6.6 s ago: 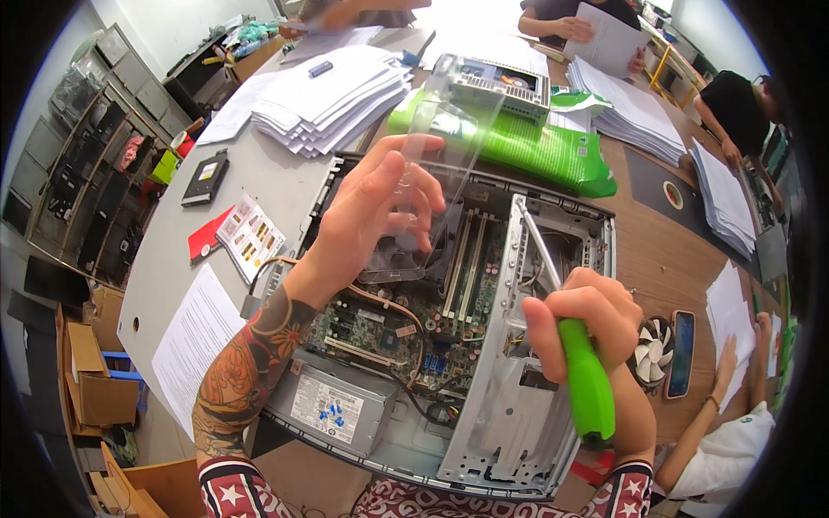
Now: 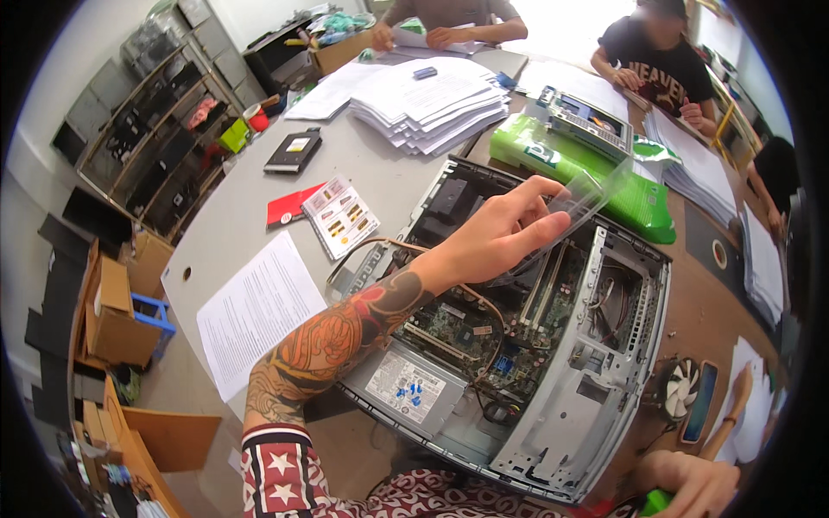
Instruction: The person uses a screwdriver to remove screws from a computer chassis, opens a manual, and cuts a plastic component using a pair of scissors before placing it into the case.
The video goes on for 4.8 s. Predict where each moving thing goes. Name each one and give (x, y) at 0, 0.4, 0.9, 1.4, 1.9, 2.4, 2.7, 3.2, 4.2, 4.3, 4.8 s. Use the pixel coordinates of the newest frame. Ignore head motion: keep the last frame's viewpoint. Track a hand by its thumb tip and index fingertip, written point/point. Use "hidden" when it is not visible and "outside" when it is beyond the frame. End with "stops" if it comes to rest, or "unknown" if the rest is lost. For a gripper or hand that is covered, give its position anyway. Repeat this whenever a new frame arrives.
green-handled screwdriver: hidden (659, 305) (599, 305) (596, 308) (608, 296) (585, 305) (588, 289) (613, 282) (612, 271) (613, 271) (604, 277)
clear plastic blister packaging: (563, 218) (539, 207) (550, 203) (553, 207) (558, 208) (544, 193) (545, 191) (580, 211) (537, 187) (539, 188) (515, 205)
left hand: (560, 220)/(563, 199) (539, 179)/(559, 185) (522, 173)/(556, 184) (528, 181)/(559, 189) (535, 192)/(560, 191) (521, 167)/(545, 173) (527, 181)/(549, 168) (562, 266)/(568, 202) (527, 193)/(537, 156) (522, 185)/(533, 150) (520, 173)/(518, 141)

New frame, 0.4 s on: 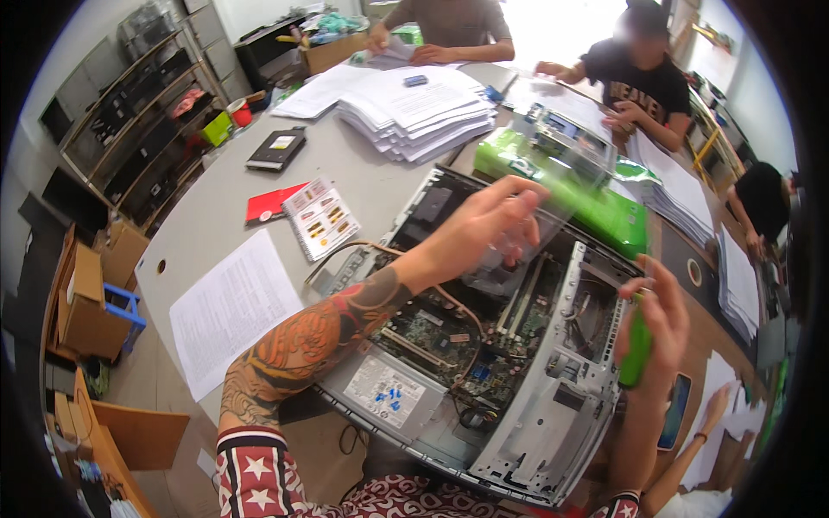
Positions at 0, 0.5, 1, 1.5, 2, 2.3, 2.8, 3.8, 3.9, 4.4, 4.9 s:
green-handled screwdriver: (637, 317) (579, 316) (576, 319) (588, 308) (565, 316) (568, 300) (593, 294) (592, 284) (593, 284) (585, 290) (676, 253)
clear plastic blister packaging: (525, 220) (537, 216) (540, 221) (544, 222) (531, 207) (533, 204) (567, 226) (526, 200) (528, 202) (504, 216) (547, 231)
left hand: (529, 193)/(545, 200) (514, 187)/(543, 199) (520, 194)/(545, 204) (526, 205)/(546, 206) (513, 180)/(533, 187) (519, 195)/(537, 183) (549, 277)/(553, 217) (518, 206)/(527, 171) (513, 198)/(524, 165) (513, 186)/(510, 155) (530, 243)/(549, 181)
right hand: (655, 303)/(654, 262) (570, 331)/(568, 286) (576, 329)/(561, 290) (581, 316)/(581, 278) (556, 328)/(562, 296) (555, 332)/(564, 282) (582, 314)/(605, 275) (588, 312)/(603, 273) (586, 313)/(601, 276) (576, 317)/(592, 286) (673, 284)/(689, 256)

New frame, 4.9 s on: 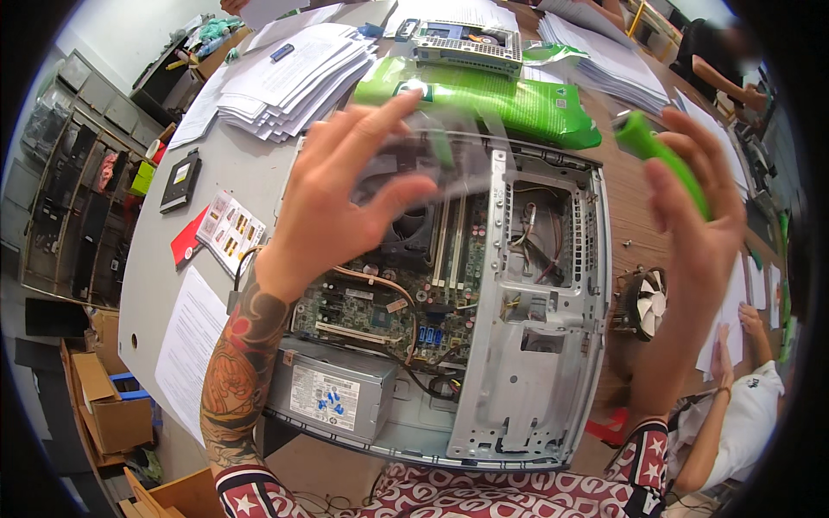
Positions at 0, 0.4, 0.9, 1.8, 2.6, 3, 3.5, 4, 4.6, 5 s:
green-handled screwdriver: (631, 129) (704, 148) (691, 271) (642, 272) (725, 273) (708, 246) (699, 272) (684, 275) (661, 285) (667, 282)
clear plastic blister packaging: (434, 155) (430, 227) (476, 279) (482, 283) (526, 273) (526, 276) (498, 262) (500, 260) (489, 261) (490, 260)
left hand: (420, 177)/(409, 94) (427, 254)/(458, 196) (451, 302)/(492, 249) (465, 306)/(505, 260) (505, 314)/(550, 266) (523, 311)/(551, 266) (522, 300)/(545, 259) (526, 298)/(541, 271) (518, 291)/(539, 258) (520, 296)/(542, 261)
right hand: (638, 172)/(650, 130) (744, 197)/(751, 158) (771, 216)/(760, 217) (694, 232)/(690, 264) (748, 236)/(740, 261) (679, 227)/(692, 258) (662, 265)/(673, 284) (643, 259)/(666, 280) (620, 285)/(647, 290) (678, 263)/(687, 279)

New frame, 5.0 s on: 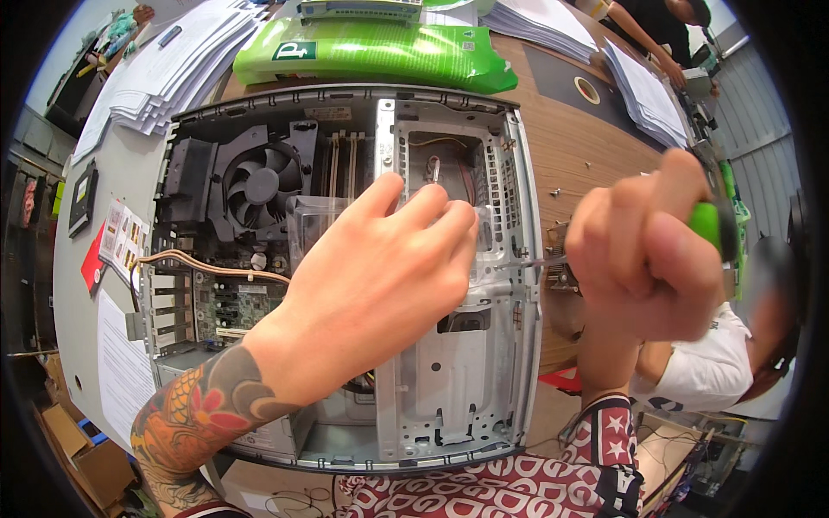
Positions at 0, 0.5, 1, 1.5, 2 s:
green-handled screwdriver: (628, 246) (645, 255) (624, 253) (622, 251) (613, 211)
left hand: (431, 268)/(454, 224) (435, 268)/(441, 242) (426, 262)/(449, 223) (425, 266)/(439, 249) (431, 274)/(460, 224)
right hand: (645, 220)/(655, 240) (670, 233)/(671, 253) (580, 234)/(611, 244) (605, 247)/(630, 258) (629, 118)/(644, 173)

